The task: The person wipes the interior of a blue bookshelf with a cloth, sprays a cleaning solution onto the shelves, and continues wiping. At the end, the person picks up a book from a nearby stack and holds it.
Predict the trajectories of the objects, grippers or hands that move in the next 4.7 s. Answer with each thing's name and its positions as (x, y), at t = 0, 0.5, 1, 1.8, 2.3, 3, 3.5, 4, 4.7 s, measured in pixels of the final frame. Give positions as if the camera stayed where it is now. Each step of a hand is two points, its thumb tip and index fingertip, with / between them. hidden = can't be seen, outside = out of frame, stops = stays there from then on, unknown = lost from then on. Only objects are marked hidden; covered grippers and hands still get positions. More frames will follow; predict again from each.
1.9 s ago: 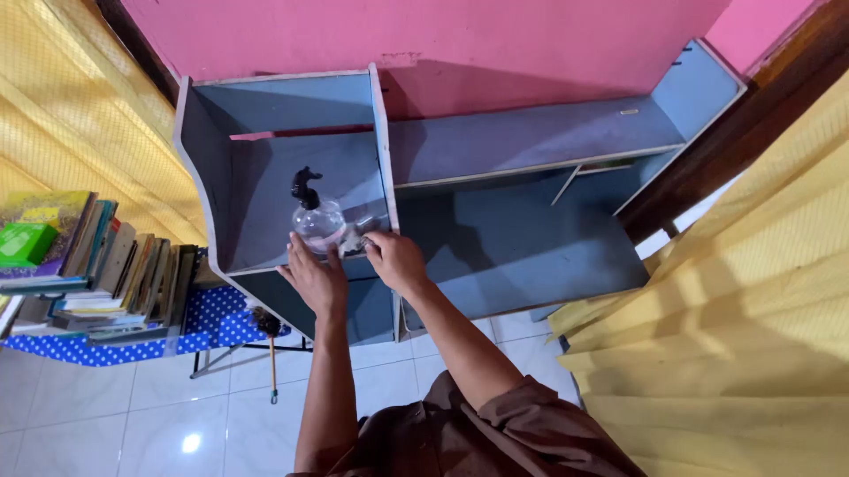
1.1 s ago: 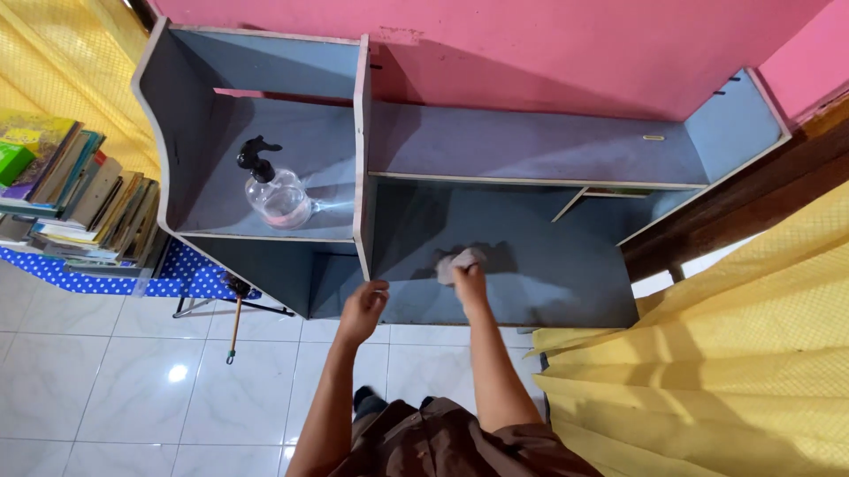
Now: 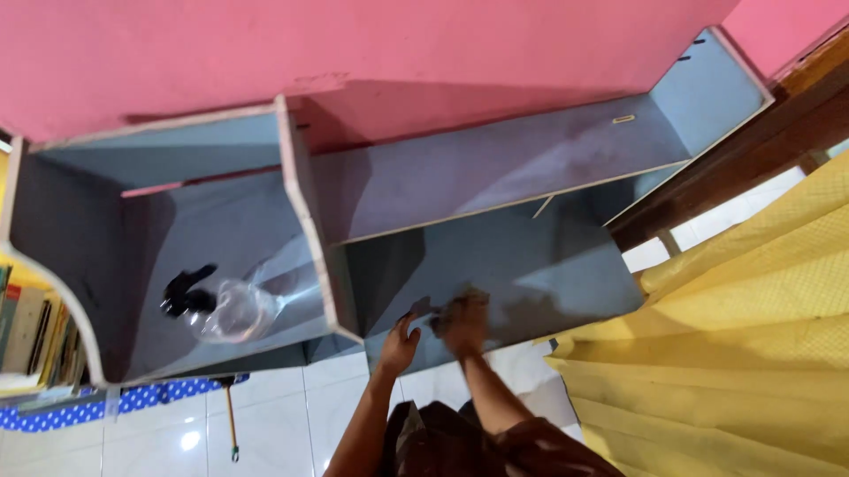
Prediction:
grey cleaning cloth: (462, 305) (525, 278) (536, 274) (549, 250) (543, 237) (573, 222) (504, 234) (502, 205) (473, 216)
left hand: (418, 327)/(415, 311) (445, 304)/(439, 286) (483, 293)/(480, 273) (526, 285)/(519, 265) (534, 276)/(526, 255) (530, 271)/(520, 253) (476, 286)/(465, 270) (432, 286)/(419, 269) (405, 278)/(396, 263)
right hand: (435, 317)/(451, 305) (490, 286)/(508, 258) (507, 286)/(519, 263) (532, 268)/(538, 247) (530, 257)/(527, 235) (553, 235)/(557, 212) (480, 251)/(483, 225) (462, 207)/(481, 181) (434, 217)/(449, 197)

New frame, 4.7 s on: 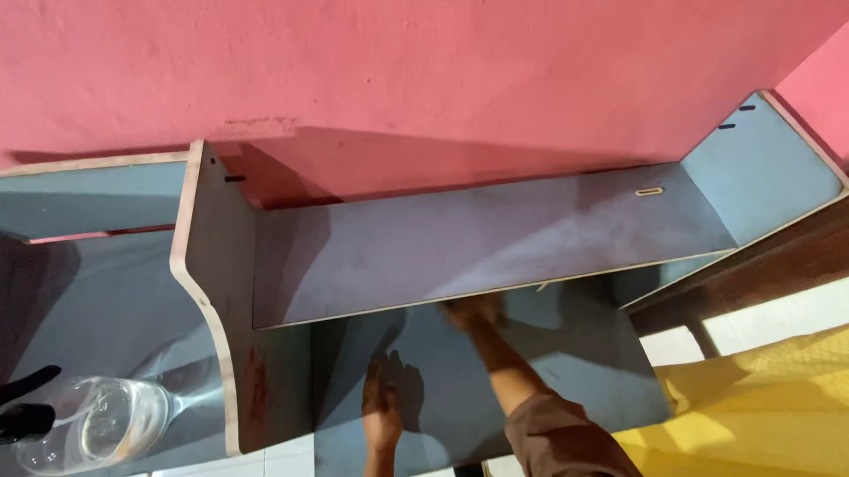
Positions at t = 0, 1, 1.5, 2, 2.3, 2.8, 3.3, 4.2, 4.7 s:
grey cleaning cloth: (480, 307) (380, 323) (372, 332) (396, 385) (389, 432) (499, 406) (559, 399) (427, 389) (512, 375)
left hand: (389, 382)/(381, 360) (352, 415)/(342, 395) (335, 468)/(327, 438) outside/(315, 460) outside/(321, 461) (370, 451)/(358, 427) (394, 433)/(367, 412) (390, 441)/(363, 418) (465, 416)/(446, 385)
right hand: (434, 306)/(455, 280) (369, 381)/(353, 353) (338, 363)/(330, 324) (375, 422)/(365, 392) outside/(355, 433) (470, 441)/(473, 397) (528, 428)/(529, 387) (395, 419)/(402, 380) (486, 395)/(504, 385)

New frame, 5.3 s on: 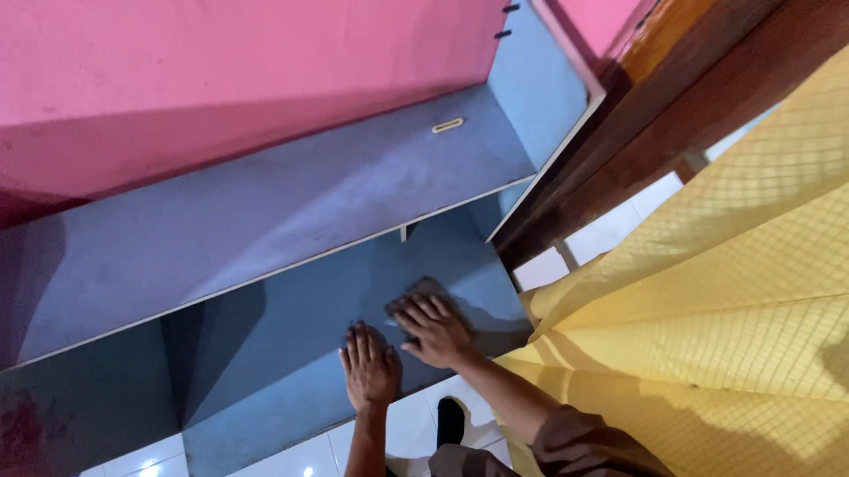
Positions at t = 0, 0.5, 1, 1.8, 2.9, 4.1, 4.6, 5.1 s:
grey cleaning cloth: (422, 305) (477, 293) (465, 314) (288, 386) (327, 405) (123, 283) outside (66, 300)
left hand: (388, 347)/(366, 324) (411, 342)/(389, 321) (400, 356)/(386, 334) (243, 473)/(227, 454) (186, 472)/(186, 456) (100, 403)/(119, 388) (131, 364)/(149, 346) (115, 346)/(147, 330)
right hand: (401, 342)/(399, 303) (448, 319)/(452, 284) (442, 343)/(440, 308) (263, 433)/(283, 391) (325, 424)/(303, 405) (142, 314)/(101, 287) outside (52, 328)/(26, 305)

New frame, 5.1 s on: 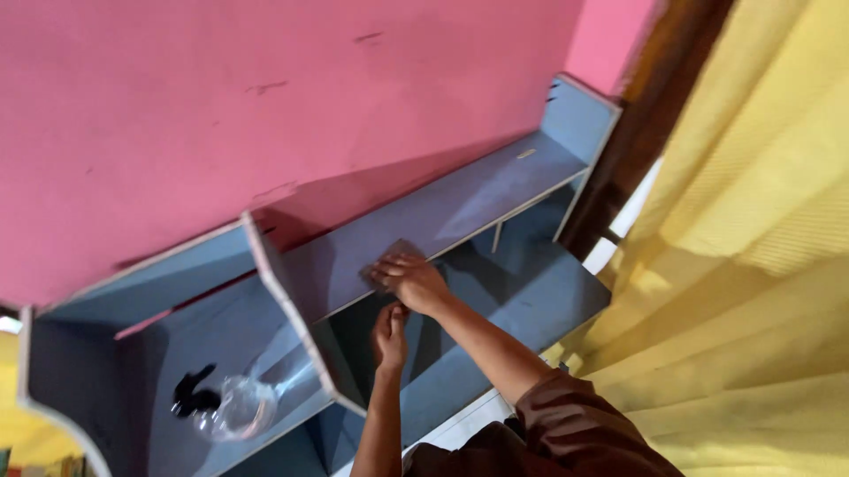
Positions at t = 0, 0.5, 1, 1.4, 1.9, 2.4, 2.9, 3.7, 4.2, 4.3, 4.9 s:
grey cleaning cloth: (394, 266) (497, 207) (589, 168) (635, 137) (564, 213) (565, 211) (553, 248) (590, 170) (532, 164) (510, 188) (433, 213)
left hand: (396, 307)/(405, 301) (439, 289)/(443, 286) (520, 252)/(520, 251) (545, 235)/(546, 235) (537, 233)/(538, 234) (536, 237)/(536, 237) (526, 243)/(527, 243) (516, 240)/(517, 240) (507, 239)/(508, 236) (500, 242)/(504, 241) (381, 290)/(387, 284)
right hand: (388, 283)/(375, 272) (493, 221)/(478, 208) (587, 179)/(583, 163) (639, 134)/(627, 131) (563, 206)/(561, 209) (563, 207)/(562, 208) (549, 245)/(544, 246) (588, 173)/(587, 169) (522, 188)/(522, 163) (498, 224)/(498, 187) (422, 238)/(422, 215)

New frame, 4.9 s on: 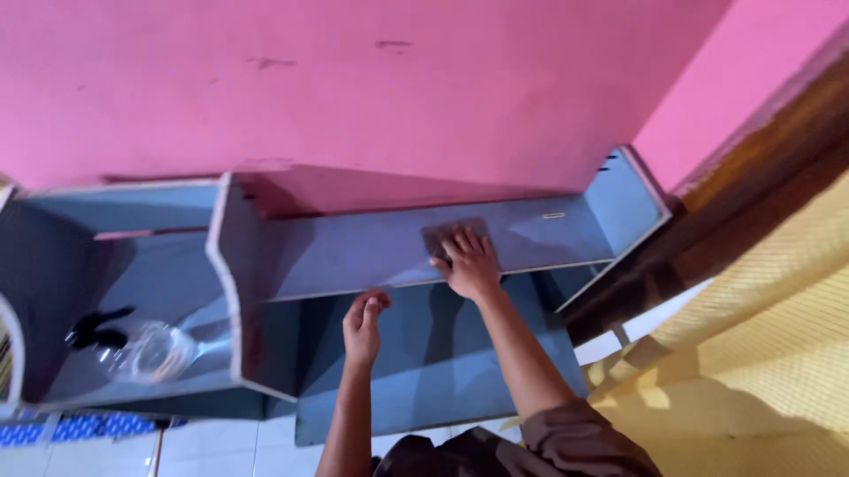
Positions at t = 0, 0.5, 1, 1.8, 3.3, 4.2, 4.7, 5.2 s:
grey cleaning cloth: (454, 238) (341, 276) (168, 231) (178, 216) (251, 349) (308, 277) (273, 304) (273, 304)
clear spray bottle with black trigger: (141, 351) (141, 351) (141, 351) (141, 351) (141, 351) (141, 351) (141, 351) (191, 348)
left hand: (373, 298)/(382, 292) (284, 322)/(294, 311) (172, 343)/(184, 327) (170, 351)/(181, 336) (200, 370)/(236, 343) (188, 402)/(216, 371) (75, 408)/(108, 396) (43, 413)/(122, 366)
right hand: (432, 261)/(442, 236) (346, 278)/(346, 267) (185, 245)/(168, 219) (193, 231)/(173, 217) (258, 365)/(247, 342) (309, 289)/(313, 271) (186, 371)/(193, 331) (122, 349)/(137, 307)

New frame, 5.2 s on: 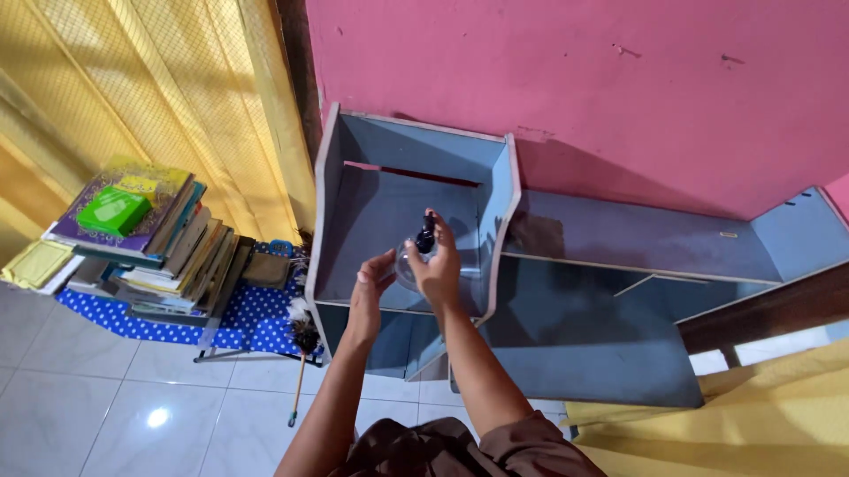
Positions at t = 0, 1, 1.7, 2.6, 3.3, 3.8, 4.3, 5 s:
clear spray bottle with black trigger: (418, 258) (373, 280) (394, 271) (408, 276) (354, 298) (369, 351) (374, 386) (418, 435)
left hand: (358, 272)/(388, 255) (321, 258)/(356, 247) (329, 257)/(367, 249) (341, 259)/(378, 254) (273, 256)/(310, 237) (293, 274)/(329, 254) (308, 294)/(339, 274) (328, 355)/(357, 331)
right hand: (407, 240)/(434, 209) (380, 254)/(390, 248) (410, 244)/(425, 236) (421, 248)/(433, 239) (360, 272)/(370, 256) (375, 323)/(384, 295) (378, 344)/(390, 325) (426, 377)/(438, 362)

